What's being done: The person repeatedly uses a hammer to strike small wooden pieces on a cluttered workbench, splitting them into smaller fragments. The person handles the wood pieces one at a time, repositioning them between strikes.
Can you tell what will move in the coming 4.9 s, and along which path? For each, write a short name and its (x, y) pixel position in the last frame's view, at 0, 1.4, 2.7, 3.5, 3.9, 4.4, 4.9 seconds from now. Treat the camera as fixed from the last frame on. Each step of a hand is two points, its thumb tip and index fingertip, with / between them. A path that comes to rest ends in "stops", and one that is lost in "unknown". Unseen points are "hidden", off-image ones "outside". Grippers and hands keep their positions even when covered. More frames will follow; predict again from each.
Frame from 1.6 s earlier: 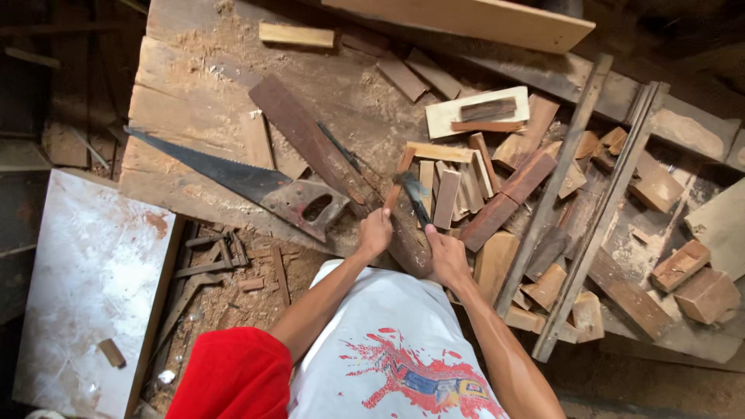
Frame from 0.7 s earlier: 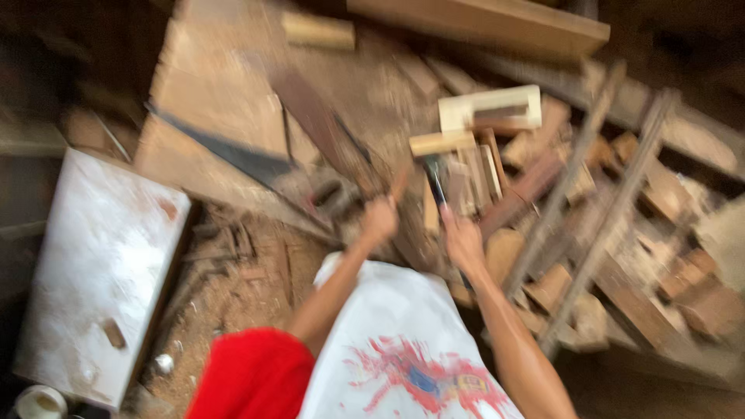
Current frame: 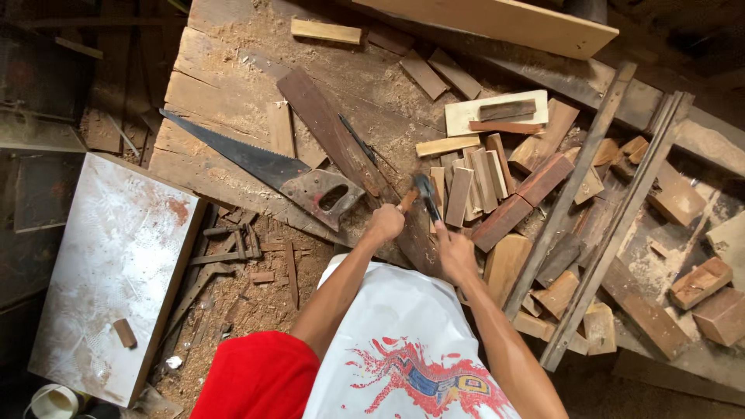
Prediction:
claw hammer with black handle: (434, 213) (423, 211) (439, 211) (443, 198) (447, 197) stops
right hand: (438, 222)/(439, 247) (429, 222)/(441, 238) (447, 224)/(449, 231) (451, 211)/(454, 223) (454, 212)/(454, 227) (461, 215)/(463, 222) (456, 220)/(457, 238)

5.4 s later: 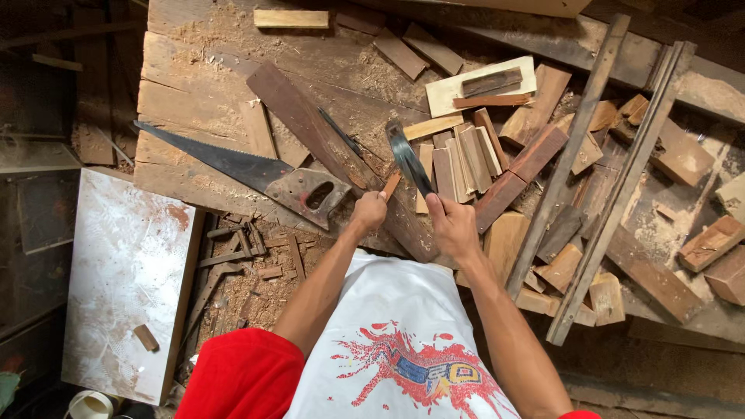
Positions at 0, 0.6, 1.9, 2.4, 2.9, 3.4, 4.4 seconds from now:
claw hammer with black handle: (424, 184) (422, 199) (438, 194) (434, 195) (429, 198) (428, 197) (421, 204)
small reddish-brown wood strip: (390, 186) (374, 187) (389, 188) (389, 188) (392, 186) (389, 188) (386, 188)
right hand: (431, 198)/(436, 219) (430, 208)/(439, 228) (443, 205)/(445, 232) (442, 206)/(445, 218) (435, 205)/(443, 227) (436, 207)/(447, 234) (429, 213)/(437, 239)

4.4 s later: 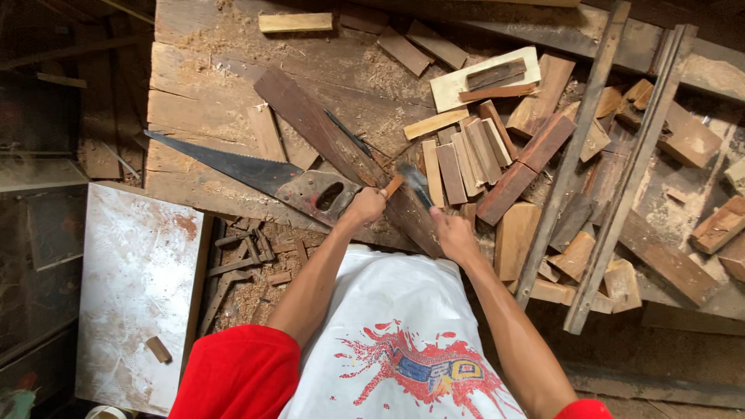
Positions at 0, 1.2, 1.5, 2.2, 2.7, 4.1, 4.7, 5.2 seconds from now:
claw hammer with black handle: (427, 201) (443, 201) (426, 192) (438, 205) (437, 204) (435, 181) (443, 199) (432, 193)
small reddish-brown wood strip: (391, 187) (399, 184) (397, 184) (401, 183) (402, 181) (398, 179) (400, 170) (393, 189)
left hand: (385, 190)/(381, 207) (391, 183)/(387, 192) (394, 187)/(389, 191) (393, 186)/(387, 194) (394, 185)/(390, 192) (392, 180)/(385, 188) (394, 178)/(387, 182) (391, 189)/(382, 198)
right hand: (435, 209)/(444, 236) (442, 211)/(442, 229) (436, 209)/(437, 230) (445, 220)/(436, 229) (442, 216)/(448, 233) (443, 195)/(438, 230) (449, 210)/(445, 245) (441, 208)/(446, 235)

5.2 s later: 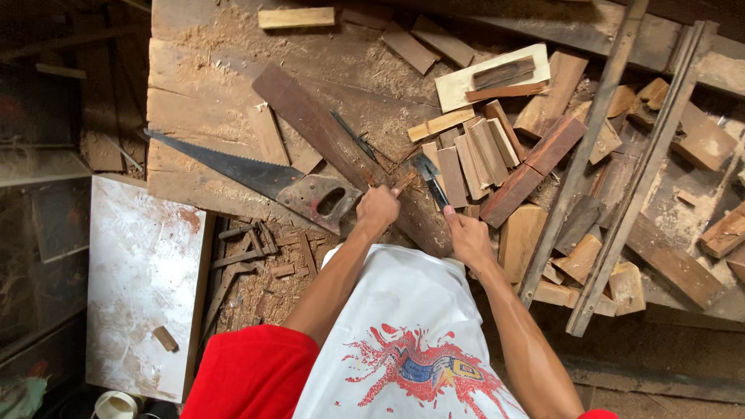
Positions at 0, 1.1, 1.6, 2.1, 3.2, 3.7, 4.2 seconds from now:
claw hammer with black handle: (439, 194) (434, 190) (444, 189) (446, 189) (442, 191) (441, 207) (453, 205)
small reddish-brown wood strip: (398, 189) (393, 187) (403, 187) (399, 186) (406, 184) (403, 183) (412, 169)
left hand: (396, 189)/(387, 197) (395, 185)/(382, 207) (397, 189)/(388, 212) (394, 189)/(383, 200) (398, 187)/(390, 197) (399, 183)/(394, 203) (406, 179)/(412, 177)
right hand: (448, 210)/(453, 237) (444, 196)/(456, 213) (448, 201)/(451, 217) (454, 206)/(453, 231) (448, 210)/(449, 232) (449, 221)/(452, 235) (459, 220)/(453, 253)

